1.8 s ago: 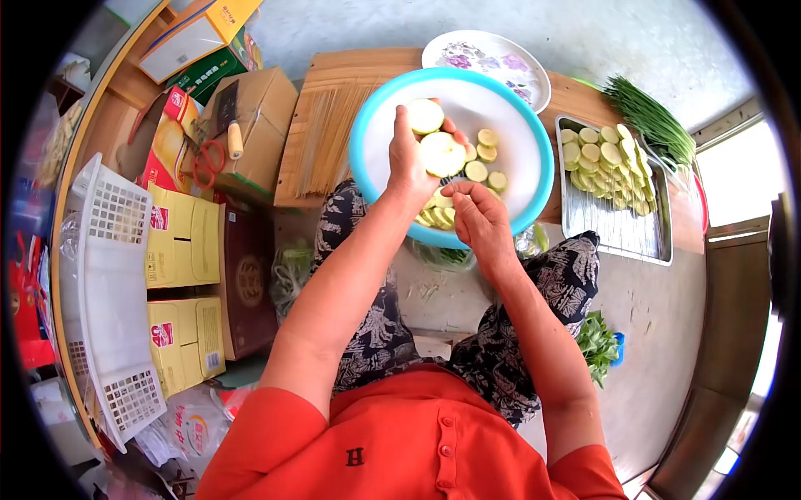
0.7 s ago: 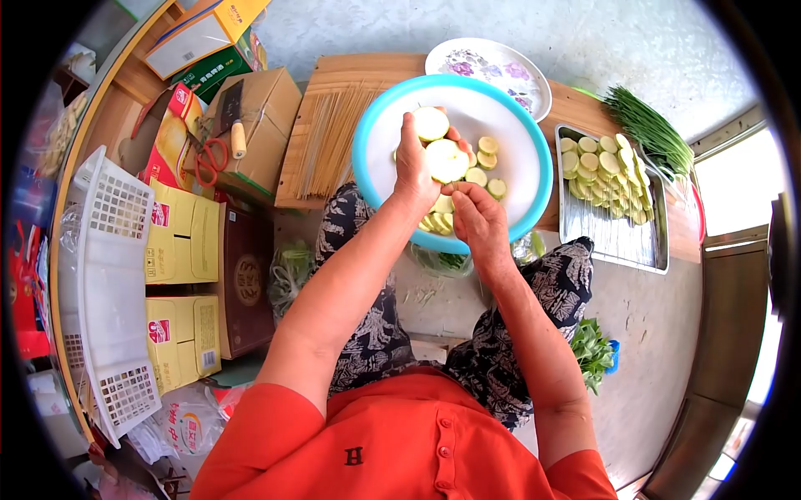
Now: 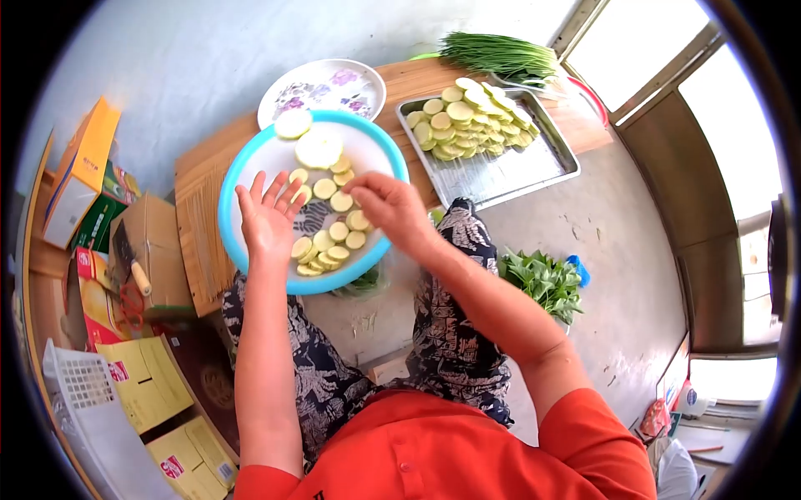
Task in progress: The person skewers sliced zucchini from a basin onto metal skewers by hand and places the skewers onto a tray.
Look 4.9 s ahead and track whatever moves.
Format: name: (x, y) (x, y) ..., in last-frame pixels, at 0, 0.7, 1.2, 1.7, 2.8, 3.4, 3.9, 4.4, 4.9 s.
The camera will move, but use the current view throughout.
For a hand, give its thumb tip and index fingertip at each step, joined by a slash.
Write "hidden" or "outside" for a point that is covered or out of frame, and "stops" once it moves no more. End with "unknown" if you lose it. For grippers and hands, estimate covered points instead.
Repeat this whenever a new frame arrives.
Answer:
skewer with two zucchini slices: (309, 140) (481, 97) stops
left hand: (238, 185)/(267, 173) (256, 182)/(288, 175) (229, 196)/(244, 185) (199, 233)/(223, 227) (182, 243)/(193, 240) (229, 268)/(231, 266) (224, 269)/(228, 267) (229, 264)/(231, 263) (231, 265)/(231, 262)
right hand: (357, 193)/(351, 195) (506, 114)/(507, 116) (499, 221)/(495, 238) (471, 235)/(455, 235) (487, 274)/(470, 272) (514, 276)/(499, 275) (524, 268)/(520, 272) stops

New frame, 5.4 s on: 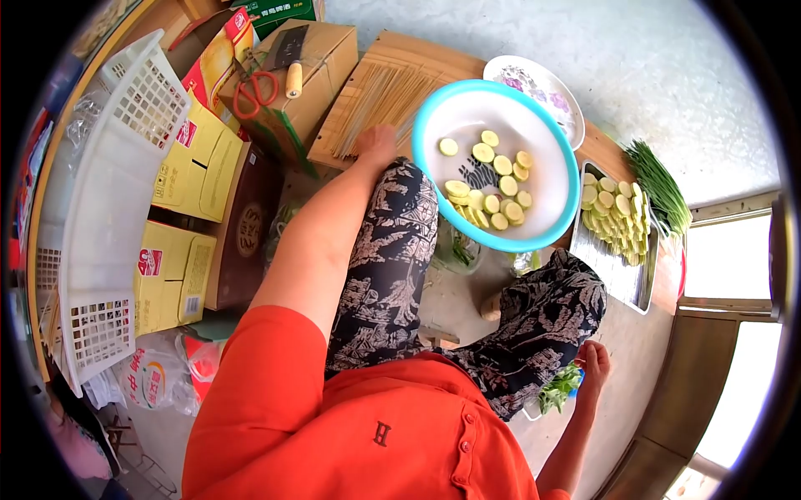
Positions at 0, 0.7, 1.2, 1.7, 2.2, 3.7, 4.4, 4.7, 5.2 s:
thin skewer: hidden hidden hidden hidden hidden (603, 209) (582, 209) hidden hidden
large zucchini slice: (476, 200) (476, 200) (476, 200) (476, 200) (476, 200) (476, 200) (514, 178) (494, 140) (496, 144)
left hand: (386, 140)/(386, 142) (391, 144)/(389, 144) (385, 137)/(385, 137) (383, 126)/(385, 129) (480, 127)/(486, 128) (463, 189)/(461, 170) (511, 185)/(509, 176) (492, 136)/(492, 140) (491, 136)/(492, 139)
right hand: (592, 345)/(586, 344) (591, 341)/(585, 341) (600, 331)/(592, 330) (605, 340)/(597, 338) (628, 268)/(620, 254) (592, 222)/(577, 214) (576, 220)/(561, 213) (561, 220)/(547, 213) (555, 221)/(542, 215)

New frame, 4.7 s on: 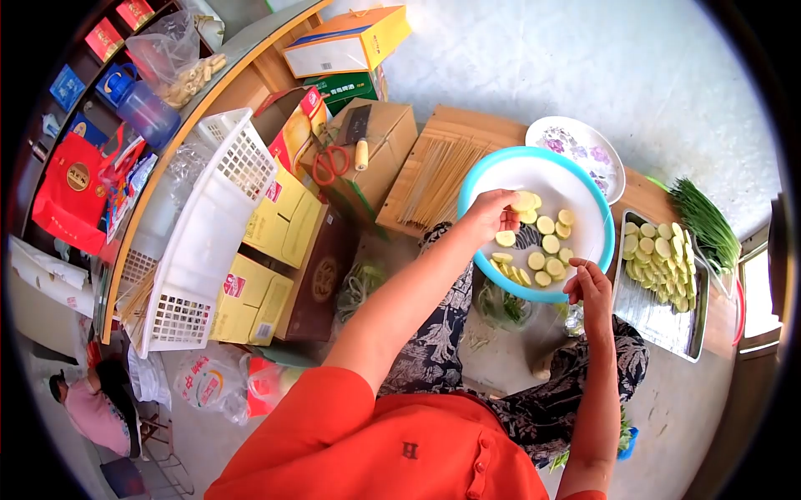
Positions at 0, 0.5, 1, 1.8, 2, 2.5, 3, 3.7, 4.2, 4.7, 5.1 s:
thin skewer: hidden hidden hidden (633, 127) (626, 164) (606, 236) (607, 240) (561, 329) (536, 328) (533, 325) (540, 330)
large zucchini slice: (522, 201) (524, 204) (525, 205) (521, 200) (519, 197) (519, 234) (509, 236) (520, 194) (523, 200) (525, 201) (519, 197)
left hand: (519, 198)/(521, 201) (518, 197)/(521, 200) (518, 198)/(521, 201) (514, 192)/(519, 195) (513, 190)/(518, 195) (524, 222)/(523, 223) (513, 244)/(508, 224) (511, 179)/(527, 189) (510, 184)/(530, 195) (512, 188)/(535, 194) (505, 182)/(527, 189)
right hand: (583, 267)/(571, 262) (578, 268)/(567, 265) (574, 269)/(563, 266) (634, 156)/(622, 151) (623, 181)/(610, 174) (603, 247)/(593, 240) (604, 251)/(595, 245) (564, 292)/(551, 284) (538, 298)/(524, 288) (536, 294)/(521, 283) (622, 283)/(609, 273)

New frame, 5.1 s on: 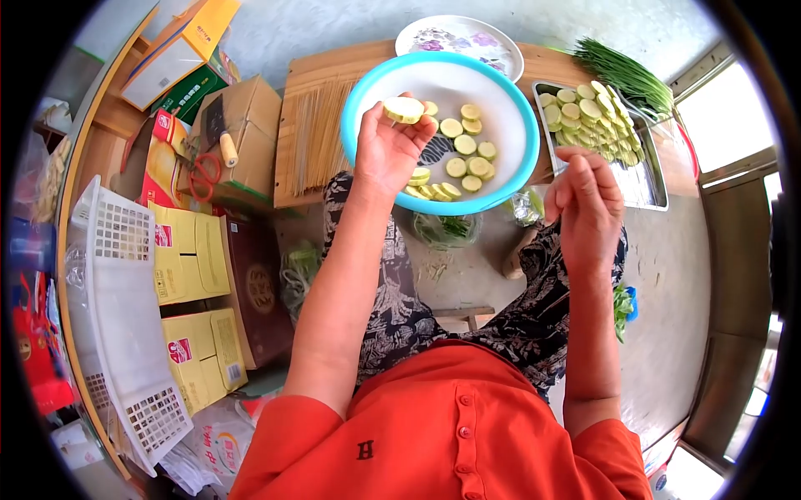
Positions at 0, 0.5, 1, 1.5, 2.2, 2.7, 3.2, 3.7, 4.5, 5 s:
thin skewer: (493, 251) (508, 255) (477, 245) (473, 246) (462, 208) (456, 216) (456, 218) (476, 214) (498, 220) (474, 227)
large zucchini slice: (403, 110) (399, 110) (400, 109) (399, 108) (394, 104) (393, 104) (393, 105) (412, 110) (426, 107) (412, 111)
left hand: (380, 101)/(409, 98) (377, 103)/(406, 97) (377, 102)/(406, 95) (374, 103)/(404, 92) (367, 102)/(398, 85) unknown
right hand: (573, 162)/(550, 156) (498, 210)/(488, 180) (468, 219)/(449, 194) (465, 219)/(447, 200) (469, 225)/(456, 214) (463, 225)/(446, 210) (463, 224)/(446, 210) (476, 214)/(460, 202) (498, 219)/(477, 206) (475, 228)/(457, 213)

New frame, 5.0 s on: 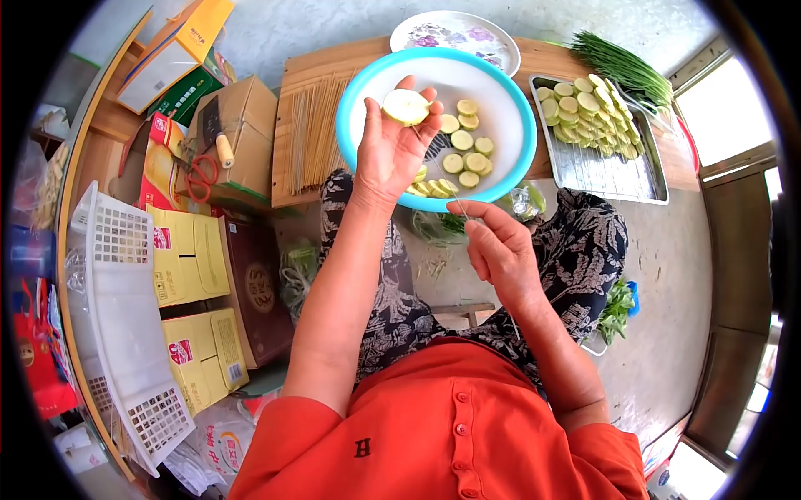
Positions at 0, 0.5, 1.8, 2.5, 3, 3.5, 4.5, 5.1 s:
thin skewer: (469, 224) (453, 222) (461, 180) (543, 176) (543, 174) (528, 220) (494, 251) (489, 252)
large zucchini slice: (405, 107) (400, 112) (439, 122) (538, 125) (537, 126) (512, 166) (470, 202) (463, 204)
small zucchini slice: (462, 140) (462, 140) (462, 140) (462, 140) (464, 137) (424, 116) (420, 137) (409, 134)
left hand: (367, 96)/(413, 81) (374, 100)/(414, 88) (410, 106)/(456, 103) (458, 140)/(463, 129) (460, 146)/(467, 131) (406, 104)/(431, 100) (408, 140)/(414, 118) (390, 132)/(412, 113)
right hand: (470, 225)/(452, 210) (453, 223)/(438, 208) (458, 163)/(444, 155) (545, 161)/(531, 152) (544, 161)/(531, 155) (528, 211)/(513, 199) (496, 252)/(478, 240) unknown

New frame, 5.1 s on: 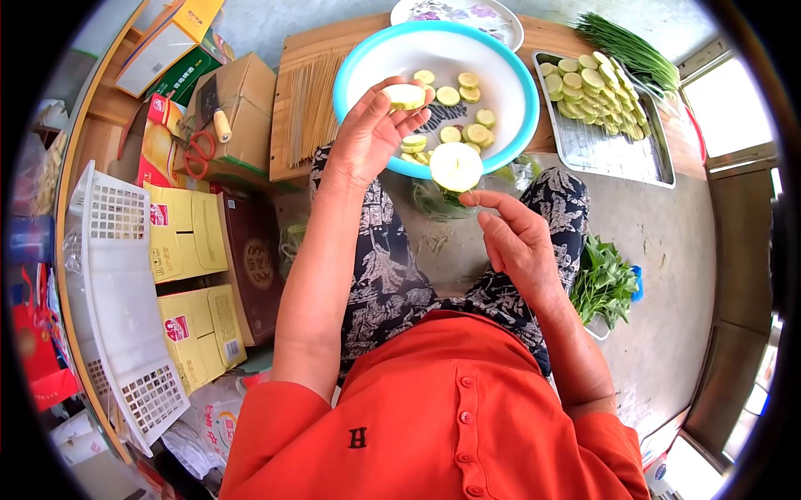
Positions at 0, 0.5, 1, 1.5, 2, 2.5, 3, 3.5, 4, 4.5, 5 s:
thin skewer: (485, 215) (481, 216) (479, 216) (478, 216) (475, 215) (461, 204) (448, 189) (434, 186) (429, 177) (429, 173) (475, 170)
large zucchini slice: (458, 165) (452, 167) (450, 168) (451, 169) (449, 169) (438, 156) (429, 141) (416, 144) (412, 142) (414, 142) (448, 117)
small zucchini slice: (402, 96) (400, 95) (399, 95) (400, 95) (401, 95) (408, 102) (411, 99) (401, 105) (394, 105) (397, 104) (428, 85)
left hand: (382, 93)/(406, 77) (379, 91)/(404, 76) (378, 91)/(402, 77) (379, 91)/(404, 78) (381, 92)/(404, 76) (392, 100)/(409, 80) (392, 98)/(413, 77) (372, 90)/(423, 84) (374, 93)/(416, 88) (377, 92)/(419, 87) (366, 91)/(402, 90)

